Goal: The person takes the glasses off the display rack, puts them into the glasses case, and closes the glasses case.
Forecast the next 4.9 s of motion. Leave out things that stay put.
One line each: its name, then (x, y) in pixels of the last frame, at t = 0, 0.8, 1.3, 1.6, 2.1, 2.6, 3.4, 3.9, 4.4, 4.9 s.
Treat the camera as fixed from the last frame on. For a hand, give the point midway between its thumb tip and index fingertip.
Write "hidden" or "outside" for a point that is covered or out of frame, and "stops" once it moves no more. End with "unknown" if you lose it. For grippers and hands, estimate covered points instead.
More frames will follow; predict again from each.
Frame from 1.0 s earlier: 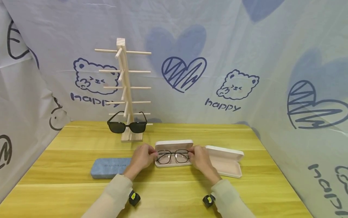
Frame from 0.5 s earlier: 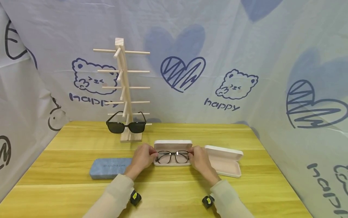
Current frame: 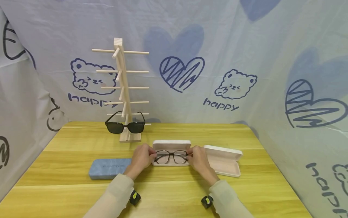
left hand: (157, 152) (151, 144) (155, 138) (155, 139) (155, 139) (156, 140) (156, 144) (156, 146) (157, 149) (156, 154)
right hand: (186, 152) (187, 138) (185, 140) (183, 138) (183, 138) (183, 140) (183, 145) (184, 148) (183, 150) (183, 153)

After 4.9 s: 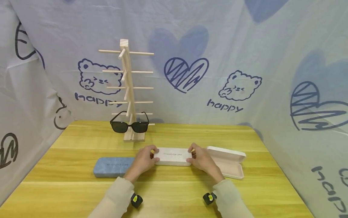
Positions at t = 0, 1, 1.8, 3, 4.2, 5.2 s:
black sunglasses: (129, 127) (129, 127) (129, 127) (129, 126) (130, 125) (138, 132)
left hand: (159, 153) (159, 153) (133, 131) (111, 117) (114, 118) (119, 126)
right hand: (186, 154) (186, 153) (174, 135) (148, 122) (148, 120) (157, 123)

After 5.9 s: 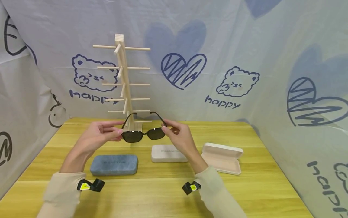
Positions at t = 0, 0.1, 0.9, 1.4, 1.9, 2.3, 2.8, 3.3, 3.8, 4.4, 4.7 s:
black sunglasses: (144, 134) (145, 135) (154, 140) (154, 141) (154, 142) (155, 143) (155, 143) (156, 143) (158, 143) (158, 144) (160, 145)
left hand: (125, 126) (127, 127) (136, 131) (136, 131) (138, 133) (139, 134) (140, 135) (141, 136) (142, 137) (143, 138) (146, 138)
right hand: (162, 123) (163, 124) (169, 131) (168, 133) (168, 134) (168, 135) (168, 136) (170, 135) (173, 135) (174, 135) (176, 137)

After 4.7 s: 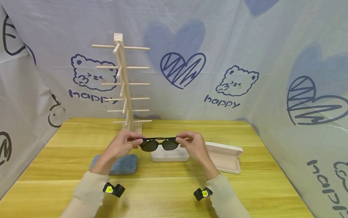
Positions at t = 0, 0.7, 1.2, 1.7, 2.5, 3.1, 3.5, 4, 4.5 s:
black sunglasses: (160, 144) (178, 146) (195, 152) (208, 155) (219, 159) (221, 160) stops
left hand: (145, 138) (162, 139) (178, 145) (190, 148) (200, 150) stops
right hand: (175, 136) (192, 139) (208, 144) (220, 148) (230, 153) (233, 155) (233, 156) stops

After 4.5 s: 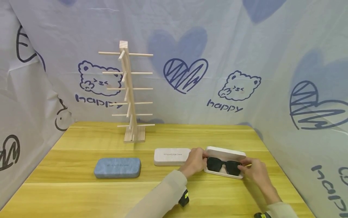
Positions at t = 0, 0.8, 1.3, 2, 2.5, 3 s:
left hand: (205, 155) (203, 157) (202, 155) (208, 144) stops
right hand: (235, 162) (236, 164) (236, 163) (240, 151) (238, 150) (236, 152)

